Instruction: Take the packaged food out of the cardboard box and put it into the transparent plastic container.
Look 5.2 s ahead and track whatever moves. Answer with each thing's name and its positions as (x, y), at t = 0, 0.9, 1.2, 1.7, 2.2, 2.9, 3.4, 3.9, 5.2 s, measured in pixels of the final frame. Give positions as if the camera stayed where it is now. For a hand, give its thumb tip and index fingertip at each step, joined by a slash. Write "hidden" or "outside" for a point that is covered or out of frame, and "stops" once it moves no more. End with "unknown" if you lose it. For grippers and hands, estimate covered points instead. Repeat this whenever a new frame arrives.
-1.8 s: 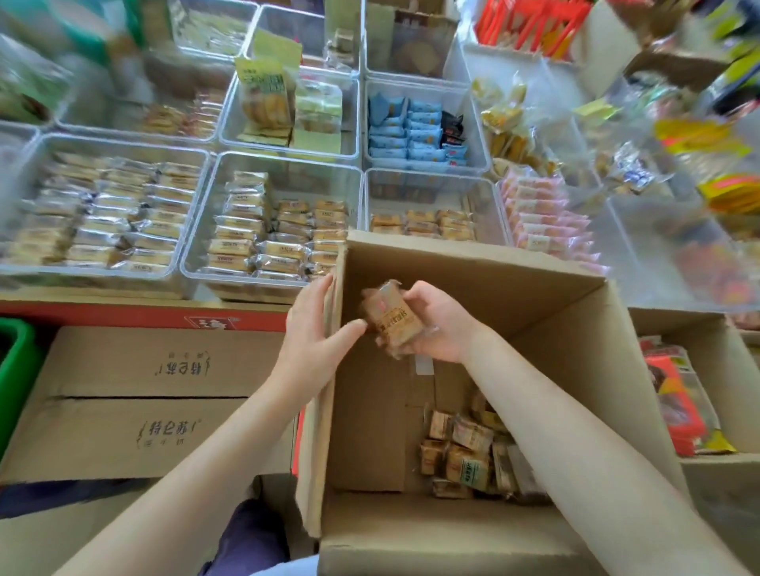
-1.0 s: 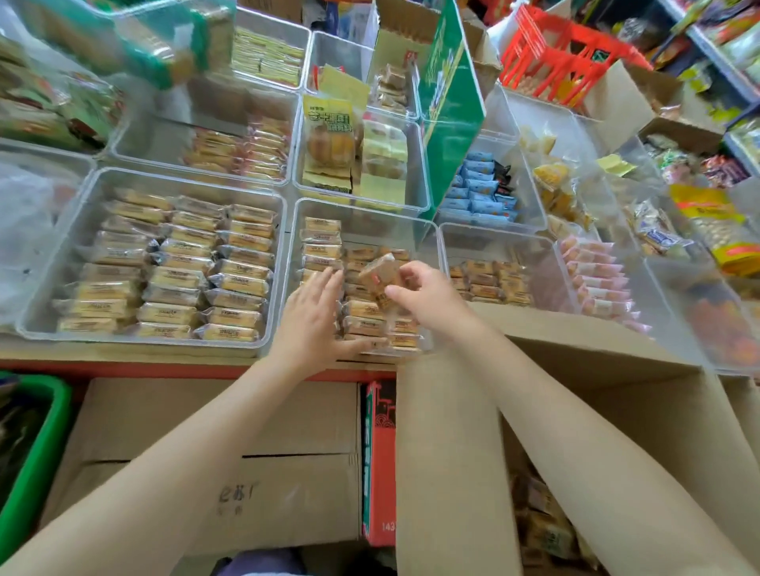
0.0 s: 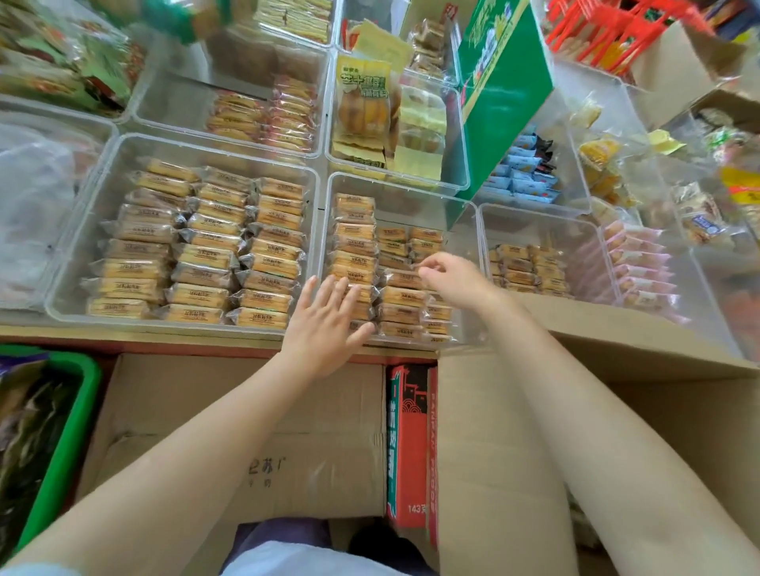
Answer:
large open cardboard box: (606, 451) (621, 478) (616, 478) (624, 493) (622, 454) stops
wrapped brown snack cake: hidden hidden hidden (543, 438) (525, 328) (409, 253) (397, 268) (404, 263) (404, 263)
left hand: (373, 319)/(354, 278) (595, 464)/(541, 376) (583, 460)/(557, 385) (566, 428)/(543, 383) (531, 322)/(517, 302) (365, 298)/(350, 263) (361, 300)/(348, 266) (539, 302)/(525, 274) (696, 399)/(653, 379)
right hand: (420, 270)/(419, 263) (540, 485)/(515, 457) (545, 483)/(528, 463) (556, 429)/(540, 418) (567, 335)/(549, 318) (434, 251)/(423, 236) (397, 282)/(405, 260) (629, 360)/(613, 379) (684, 432)/(689, 376)

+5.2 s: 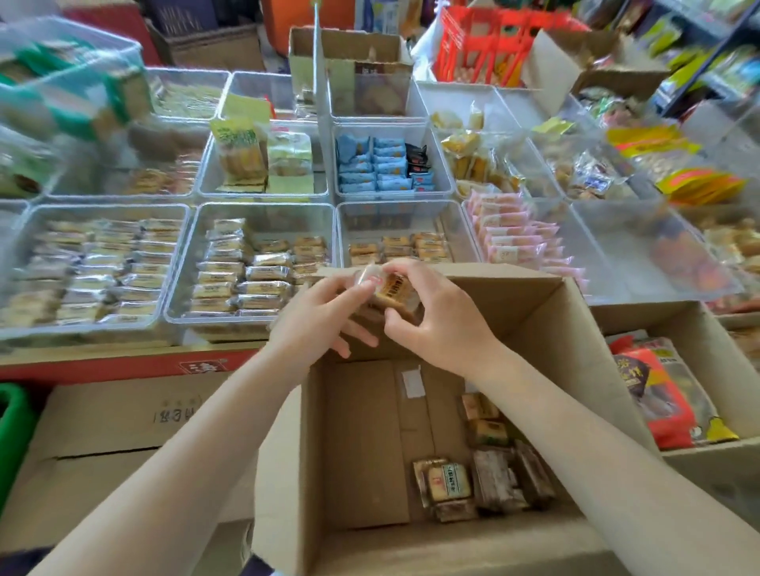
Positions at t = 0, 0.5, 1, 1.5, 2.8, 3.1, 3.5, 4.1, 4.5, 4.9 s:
large open cardboard box: (457, 433) (457, 433) (457, 433) (457, 433) (470, 448) (475, 418) (468, 419) (477, 401) stops
wrapped brown snack cake: (389, 291) (250, 241) (271, 234) (272, 255) (269, 249) stops
wrapped snack cake with green label: (448, 481) (448, 481) (448, 481) (448, 481) (448, 481) (445, 474) (425, 468) (290, 252) (247, 220) (270, 220)
left hand: (376, 280)/(374, 281) (228, 267)/(225, 236) (205, 286)/(196, 260) (203, 288)/(198, 264) (320, 346)/(301, 293) (316, 315)/(314, 267) (316, 315)/(313, 269) (269, 246)/(275, 247) (209, 287)/(203, 261) (208, 289)/(205, 263)
right hand: (386, 314)/(385, 267) (270, 257)/(270, 235) (285, 237)/(281, 224) (270, 251)/(279, 246) (393, 342)/(394, 350) (431, 474)/(428, 448) (412, 470)/(412, 452) (286, 247)/(291, 248) (254, 227)/(249, 211) (275, 221)/(272, 208)

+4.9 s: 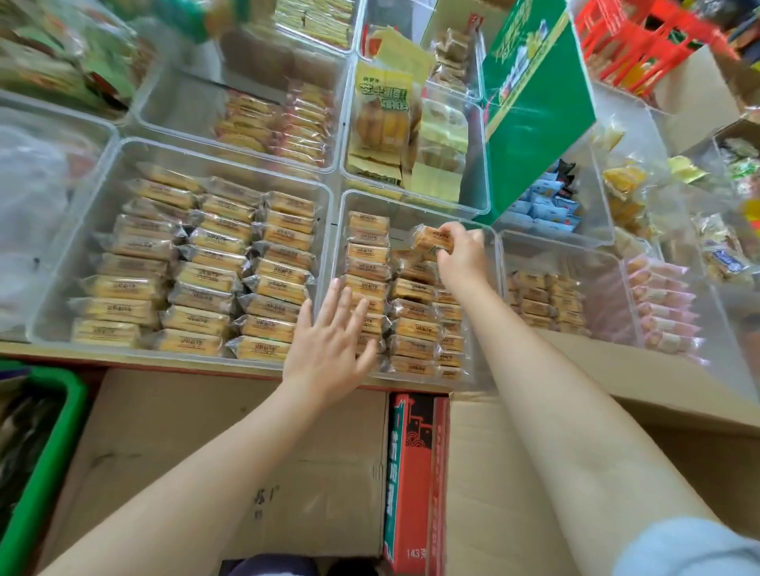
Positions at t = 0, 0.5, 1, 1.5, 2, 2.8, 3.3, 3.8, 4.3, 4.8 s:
large open cardboard box: (617, 469) (617, 469) (617, 469) (556, 507) (567, 509) (599, 472) stops
wrapped snack cake with green label: (432, 240) (408, 261) (417, 256) stops
wrapped brown snack cake: (533, 547) (533, 547) (533, 547) (533, 547) (526, 552) (702, 507) (489, 260) (434, 222) (416, 242) (404, 251)
left hand: (376, 335)/(363, 290) (375, 338)/(363, 295) (555, 529)/(548, 471) outside outside/(606, 569) (725, 497)/(676, 450) (374, 319)/(351, 270) (366, 315)/(344, 264) stops
right hand: (445, 247)/(441, 227) (429, 284)/(419, 247) (590, 399)/(568, 395) (633, 524)/(614, 516) (536, 558)/(517, 523) (691, 551)/(722, 471) (495, 277)/(506, 254) (446, 231)/(443, 212) (424, 247)/(420, 230) (403, 241)/(410, 232)

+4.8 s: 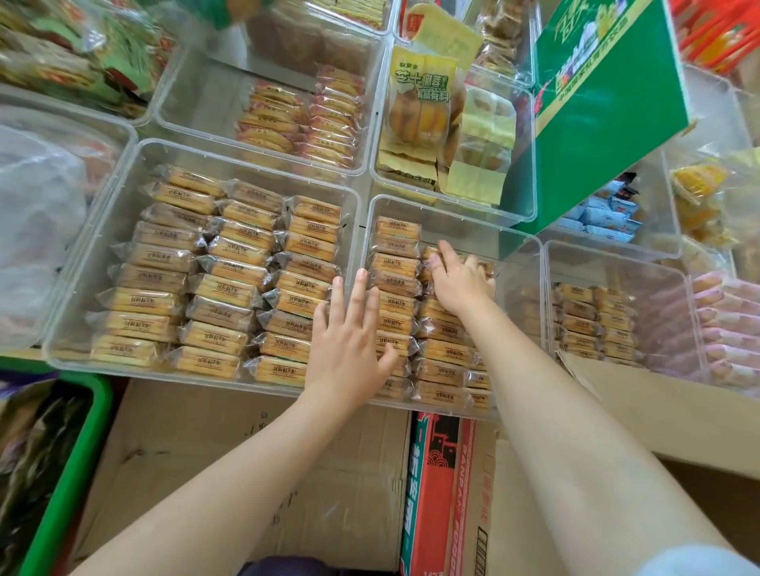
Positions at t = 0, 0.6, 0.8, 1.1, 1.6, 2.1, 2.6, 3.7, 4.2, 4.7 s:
large open cardboard box: (647, 475) (647, 475) outside outside outside (659, 475) stops
wrapped brown snack cake: outside outside outside outside outside outside (491, 376) (446, 230) (471, 219) (457, 245)
left hand: (392, 339)/(370, 284) outside/(592, 506) outside/(633, 537) outside/(629, 539) outside/(628, 550) outside (497, 438)/(452, 322) (416, 276)/(408, 221) (443, 299)/(447, 251) (414, 270)/(414, 234)
right hand: (436, 253)/(444, 241) (742, 475)/(700, 469) outside (632, 570)/(617, 546) outside outside (512, 400)/(505, 382) (457, 228)/(456, 225) (478, 225)/(483, 215) (472, 243)/(468, 235)

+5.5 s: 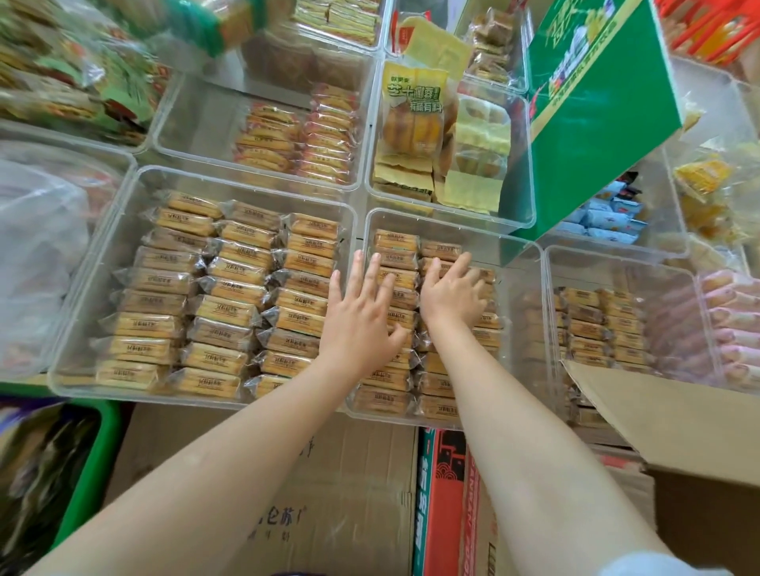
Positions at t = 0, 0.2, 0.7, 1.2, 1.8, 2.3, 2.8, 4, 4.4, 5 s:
large open cardboard box: (659, 475) (659, 475) (659, 475) outside outside outside outside outside outside outside
wrapped brown snack cake: outside outside outside outside outside outside (635, 438) (496, 397) (508, 419) (508, 419)
left hand: (403, 319)/(389, 266) (403, 319)/(389, 265) (609, 550)/(584, 473) outside/(623, 531) outside/(627, 553) outside (498, 513)/(455, 413) (405, 434)/(394, 369) outside outside
right hand: (440, 262)/(472, 254) (448, 280)/(475, 261) (741, 486)/(699, 484) outside outside outside (646, 508)/(647, 467) (518, 378)/(520, 387) outside outside

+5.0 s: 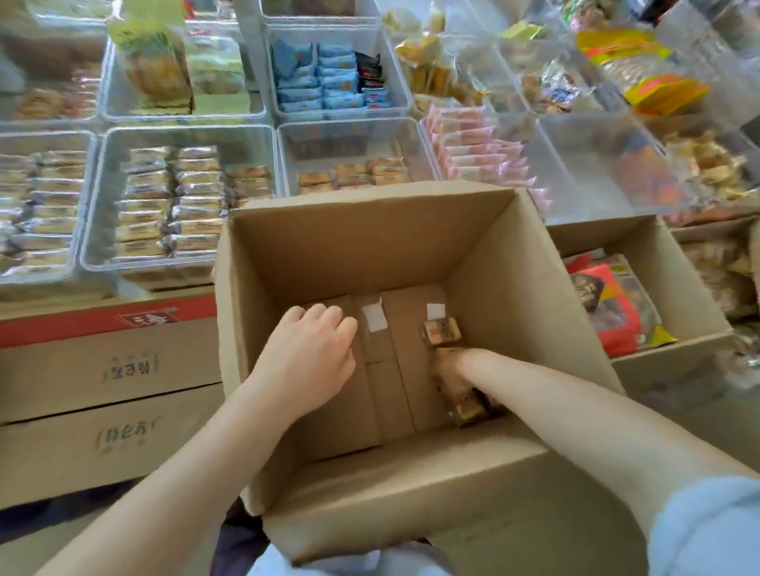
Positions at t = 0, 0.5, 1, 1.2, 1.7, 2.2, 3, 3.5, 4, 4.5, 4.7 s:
large open cardboard box: (410, 356) (416, 361) (417, 336) (417, 336) (417, 336) (417, 336) (424, 362) (426, 340) (420, 352) (414, 357) (414, 357)
wrapped brown snack cake: (464, 404) (412, 379) (229, 230) (158, 150) (202, 200) (228, 228) (240, 234) (240, 234) hidden hidden hidden
wrapped brown snack cake: hidden (491, 387) (491, 387) (491, 387) (491, 387) (491, 387) (491, 387) (491, 387) (445, 362) (298, 259) (222, 243)
left hand: (354, 334)/(352, 322) (348, 328)/(352, 301) (223, 228)/(217, 206) (127, 205)/(125, 185) (135, 258)/(145, 235) (145, 262)/(141, 233) (286, 306)/(242, 241) (275, 283)/(246, 231) (258, 276)/(231, 239) (312, 287)/(296, 246) (237, 255)/(224, 223)
right hand: (456, 393)/(453, 386) (416, 368)/(416, 362) (238, 224)/(227, 203) (176, 170)/(170, 143) (235, 201)/(238, 195) (244, 230)/(232, 218) (346, 221)/(345, 234) unknown

